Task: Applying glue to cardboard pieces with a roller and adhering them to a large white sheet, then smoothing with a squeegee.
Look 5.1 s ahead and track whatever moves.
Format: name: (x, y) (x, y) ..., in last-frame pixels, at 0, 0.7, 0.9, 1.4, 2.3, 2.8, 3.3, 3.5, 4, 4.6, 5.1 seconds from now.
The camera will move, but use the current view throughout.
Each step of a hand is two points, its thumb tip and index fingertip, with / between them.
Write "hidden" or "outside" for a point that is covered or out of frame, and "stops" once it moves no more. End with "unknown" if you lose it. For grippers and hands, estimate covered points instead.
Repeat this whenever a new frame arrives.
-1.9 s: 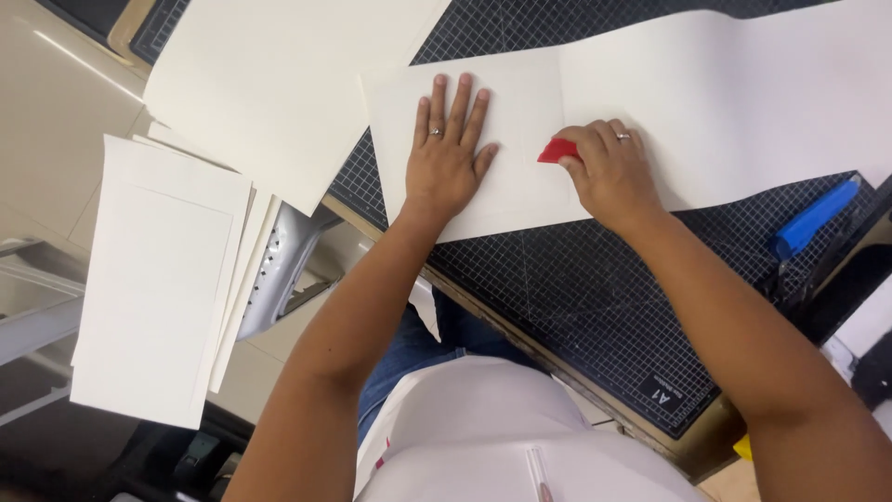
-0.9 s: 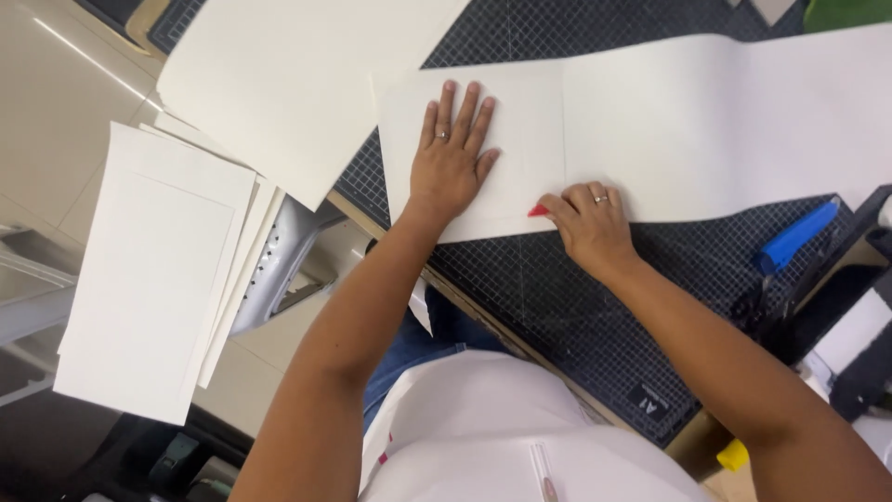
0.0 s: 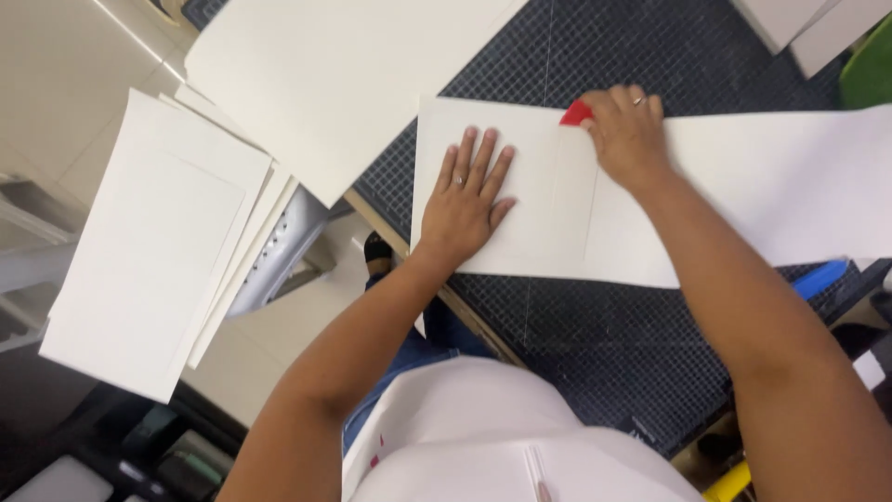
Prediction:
red squeegee: (577, 113) (450, 95) (442, 95) (485, 123) (565, 188) (455, 228) (466, 121) (474, 122) (548, 215) (507, 222) (481, 206)
long white sheet with attached cardboard: (704, 195) (664, 194) (664, 194) (661, 195) (643, 197) (627, 188) (627, 188) (627, 188) (657, 260) (674, 202) (680, 198)
left hand: (517, 198)/(511, 146) (510, 200)/(513, 163) (508, 202)/(512, 166) (454, 241)/(458, 194) (445, 231)/(464, 189) (424, 223)/(433, 202) (417, 216)/(419, 202) (415, 215)/(422, 201) (455, 232)/(473, 211) (460, 199)/(479, 152) (452, 195)/(471, 151)
right hand: (586, 119)/(584, 100) (459, 106)/(453, 86) (454, 102)/(447, 77) (492, 136)/(503, 113) (548, 200)/(576, 189) (437, 224)/(450, 238) (448, 124)/(462, 137) (458, 125)/(470, 132) (536, 201)/(547, 210) (504, 243)/(527, 216) (504, 226)/(513, 209)

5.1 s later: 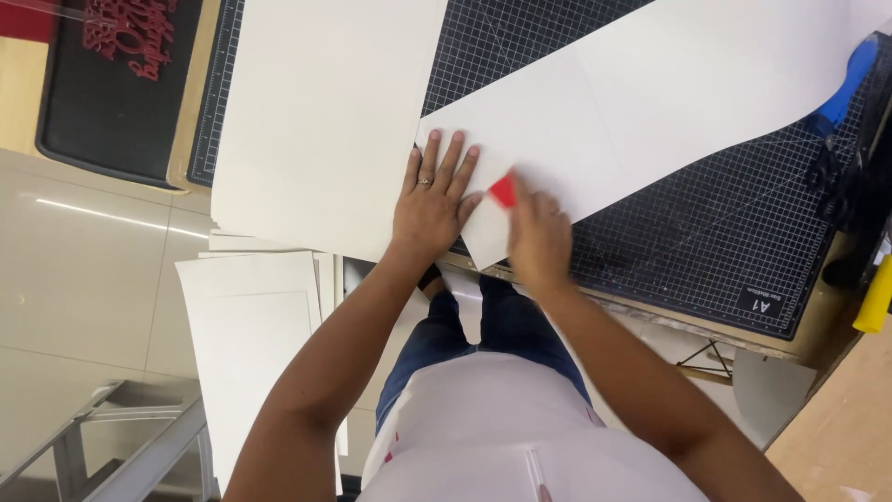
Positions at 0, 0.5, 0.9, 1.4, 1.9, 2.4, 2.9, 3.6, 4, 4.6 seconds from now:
red squeegee: (505, 191) (499, 121) (474, 108) (605, 111) (596, 157) (656, 132) (771, 224) (774, 242) stops
long white sheet with attached cardboard: (676, 84) (676, 84) (676, 84) (676, 84) (676, 84) (676, 84) (698, 87) (575, 144) (535, 128) (583, 118)
left hand: (481, 197)/(475, 151) (469, 227)/(462, 185) (466, 231)/(457, 190) (469, 231)/(457, 187) (467, 231)/(457, 187) (469, 232)/(458, 189) (477, 269)/(520, 225) (270, 467)/(288, 397) (67, 191)/(84, 192) (251, 73)/(225, 74)
right hand: (537, 196)/(536, 178) (517, 145)/(510, 108) (488, 128)/(480, 88) (597, 139)/(610, 107) (582, 184)/(596, 157) (656, 156)/(681, 122) (766, 222)/(807, 199) (778, 115)/(785, 93) outside outside

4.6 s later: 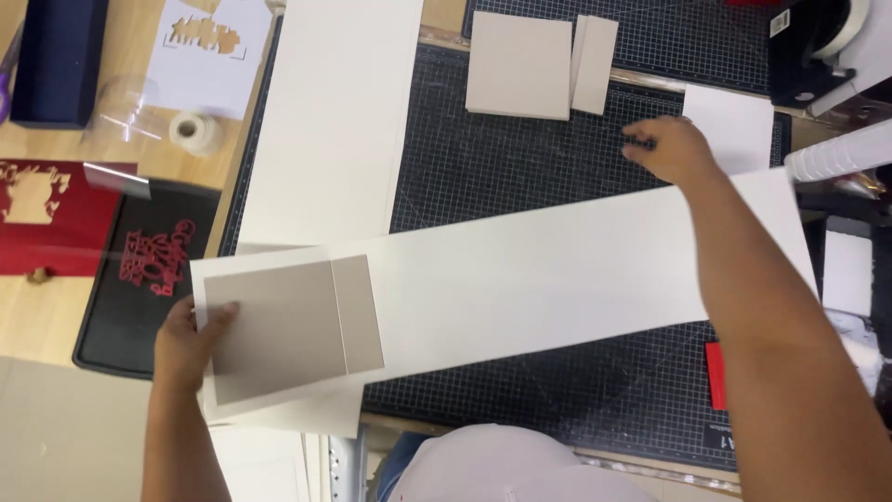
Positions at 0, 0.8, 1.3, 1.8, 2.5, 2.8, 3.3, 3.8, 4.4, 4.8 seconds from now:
long white sheet with attached cardboard: (516, 286) (521, 292) (543, 288) stops
square gray cardboard piece: (520, 64) (538, 63) (573, 81) (795, 479) outside outside stops
yellow-handled glue roller: (838, 402) (838, 402) (838, 402) (838, 402) (838, 402) (838, 402) (863, 382) outside outside outside
left hand: (233, 305)/(217, 300) (250, 312)/(192, 285) (327, 275)/(276, 243) (639, 441)/(662, 422) outside outside/(793, 482) (808, 439)/(819, 412) (818, 421)/(822, 411) (824, 420)/(818, 412) (817, 423)/(823, 411)
right hand: (623, 150)/(621, 132) (564, 90)/(592, 90) (607, 123)/(607, 125) outside outside outside (857, 408)/(874, 389) outside outside outside

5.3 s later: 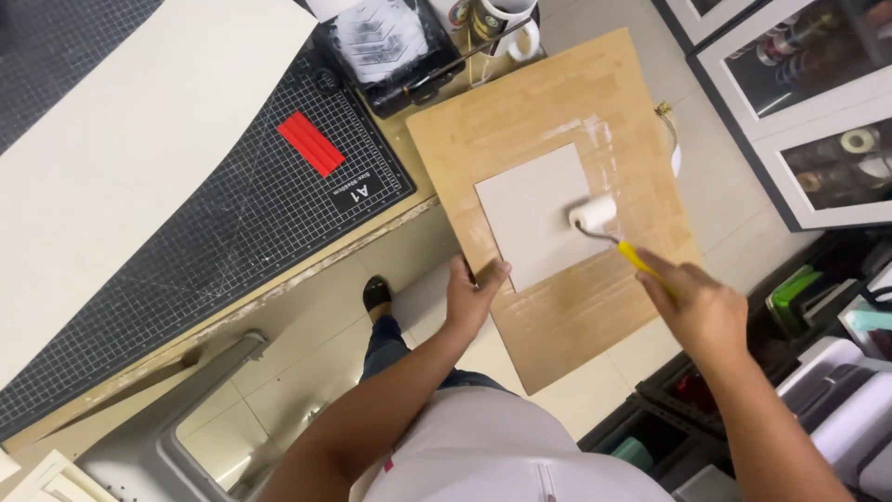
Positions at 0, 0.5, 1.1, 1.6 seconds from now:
yellow-handled glue roller: (629, 252) (621, 262) (635, 279) (603, 266)
left hand: (504, 266)/(477, 259) (506, 263)/(457, 253) (505, 268)/(480, 256) (506, 264)/(489, 251)
right hand: (640, 279)/(644, 250) (631, 283)/(629, 262) (644, 298)/(638, 276) (611, 286)/(610, 257)

